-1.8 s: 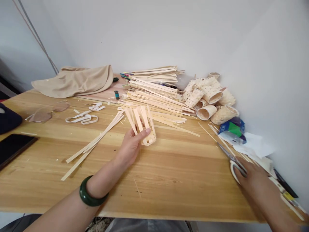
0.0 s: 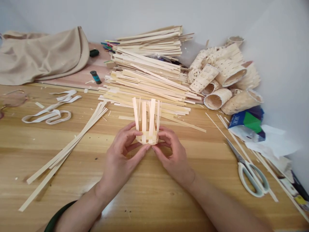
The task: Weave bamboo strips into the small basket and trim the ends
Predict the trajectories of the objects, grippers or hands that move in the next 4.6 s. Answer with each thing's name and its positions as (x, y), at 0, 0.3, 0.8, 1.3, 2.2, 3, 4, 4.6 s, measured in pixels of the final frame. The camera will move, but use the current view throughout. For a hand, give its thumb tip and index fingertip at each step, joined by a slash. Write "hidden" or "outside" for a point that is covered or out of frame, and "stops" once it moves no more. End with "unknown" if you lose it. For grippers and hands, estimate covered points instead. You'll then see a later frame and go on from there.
left hand: (149, 147)/(143, 135) (149, 148)/(143, 137) (149, 146)/(143, 138) (147, 147)/(145, 143) (146, 146)/(148, 143) (148, 145)/(143, 133) (149, 147)/(143, 135) (149, 141)/(148, 125)
right hand: (152, 146)/(155, 136) (152, 146)/(155, 136) (152, 147)/(154, 139) (153, 147)/(154, 142) (152, 147)/(154, 143) (150, 146)/(157, 133) (150, 147)/(157, 136) (149, 149)/(155, 135)

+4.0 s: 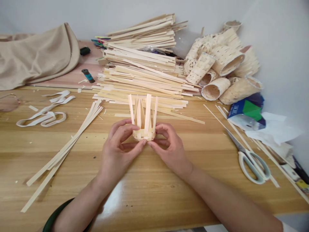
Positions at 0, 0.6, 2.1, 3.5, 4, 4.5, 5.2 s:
small unfinished bamboo basket: (144, 122) (143, 124) (136, 126) (138, 128) (141, 128) (135, 130) (137, 129)
left hand: (146, 142)/(139, 131) (145, 136)/(145, 120) (134, 127)/(146, 127) (135, 130)/(147, 130) (132, 126)/(141, 121) (139, 129)/(146, 129) (139, 131)/(148, 131)
right hand: (147, 142)/(154, 131) (147, 144)/(151, 130) (151, 144)/(148, 130) (148, 148)/(145, 137) (148, 149)/(152, 118) (143, 153)/(140, 134) (147, 149)/(146, 133)

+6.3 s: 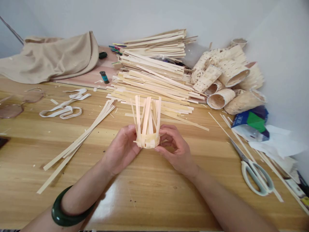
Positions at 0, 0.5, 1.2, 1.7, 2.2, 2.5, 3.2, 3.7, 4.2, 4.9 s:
small unfinished bamboo basket: (147, 127) (146, 129) (147, 130) (148, 127) (133, 119) (132, 119) (120, 113) (112, 109) (119, 112) (126, 115)
flat bamboo weaving strip: (186, 122) (186, 122) (186, 122) (186, 122) (186, 122) (184, 120) (162, 125) (175, 115) (173, 117) (168, 130)
left hand: (142, 124)/(150, 128) (149, 130)/(152, 130) (152, 132)/(154, 131) (147, 131)/(154, 130) (139, 122)/(141, 121) (140, 121)/(141, 123) (125, 112)/(131, 110) (116, 110)/(120, 107) (123, 113)/(128, 109) (132, 118)/(136, 116)
right hand: (154, 148)/(157, 134) (152, 150)/(154, 135) (151, 150)/(153, 140) (152, 149)/(154, 136) (172, 127)/(166, 122) (169, 116)/(166, 115) (160, 125)/(163, 131) (157, 118)/(155, 119) (168, 113)/(167, 114) (164, 130)/(162, 119)

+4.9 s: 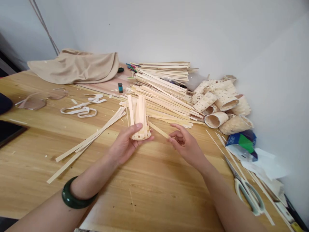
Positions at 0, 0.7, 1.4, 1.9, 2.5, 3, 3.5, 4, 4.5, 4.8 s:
small unfinished bamboo basket: (139, 121) (148, 128) (148, 129) (153, 135) (154, 135) (153, 138) (153, 137) (152, 138) stops
flat bamboo weaving strip: (172, 139) (176, 148) (176, 156) (187, 156) (186, 156) (186, 155) (186, 154) (188, 156) (187, 151) (187, 149)
left hand: (144, 124)/(147, 123) (151, 132)/(151, 129) (155, 140)/(146, 122) (157, 138)/(153, 125) (155, 141)/(152, 125) (155, 144)/(149, 138) (157, 144)/(151, 135) (157, 142)/(150, 144) (158, 142)/(155, 144) (156, 139)/(152, 145)
right hand: (168, 138)/(166, 129) (169, 146)/(162, 144) (165, 149)/(158, 154) (162, 147)/(159, 151) (161, 145)/(160, 149) (162, 145)/(161, 149) (162, 146)/(161, 149) (159, 148)/(158, 152) (163, 147)/(159, 151) (163, 146)/(160, 149)

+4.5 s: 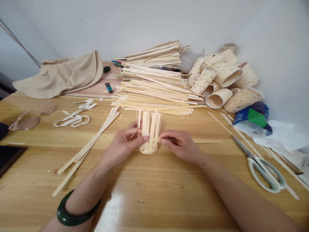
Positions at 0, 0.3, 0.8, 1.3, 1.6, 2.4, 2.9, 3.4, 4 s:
small unfinished bamboo basket: (150, 135) (149, 135) (151, 136) (151, 138) (149, 136) (153, 140) (152, 140) (151, 146) (157, 131)
flat bamboo weaving strip: (185, 140) (185, 139) (184, 138) (184, 140) (184, 139) (185, 141) (185, 140) (180, 151) (189, 143)
left hand: (153, 136)/(151, 139) (151, 134)/(149, 141) (153, 135)/(151, 143) (153, 137)/(152, 145) (154, 135)/(151, 143) (155, 139)/(154, 147) (155, 140)/(151, 142) (152, 140)/(149, 146) (160, 149)/(161, 131)
right hand: (161, 140)/(159, 145) (162, 140)/(160, 143) (161, 141)/(162, 144) (161, 142)/(163, 146) (162, 141)/(159, 144) (161, 147)/(164, 149) (162, 143)/(166, 146) (157, 152)/(161, 158) (164, 135)/(166, 139)

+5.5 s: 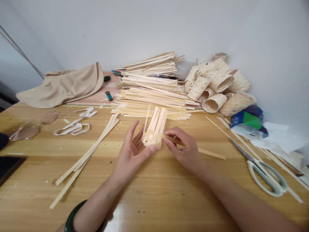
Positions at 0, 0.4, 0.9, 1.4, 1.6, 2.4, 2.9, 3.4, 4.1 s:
small unfinished bamboo basket: (154, 131) (151, 141) (143, 132) (153, 140) (156, 142) (157, 148) (157, 148) (149, 141) (147, 137)
flat bamboo weaving strip: (185, 146) (179, 148) (192, 135) (206, 165) (206, 178) (216, 149) (189, 144) (170, 140) (169, 139)
left hand: (154, 143)/(140, 120) (161, 145)/(158, 137) (145, 133)/(146, 134) (156, 141)/(159, 139) (161, 148)/(160, 137) (159, 140)/(168, 147) (159, 141)/(165, 148) (155, 142)/(157, 145) (145, 130)/(153, 132)
right hand: (164, 138)/(164, 139) (159, 151)/(155, 150) (166, 150)/(156, 150) (161, 142)/(157, 140) (157, 144)/(155, 140) (157, 149)/(161, 150) (163, 153)/(151, 147) (156, 143)/(155, 144) (153, 152)/(153, 137)

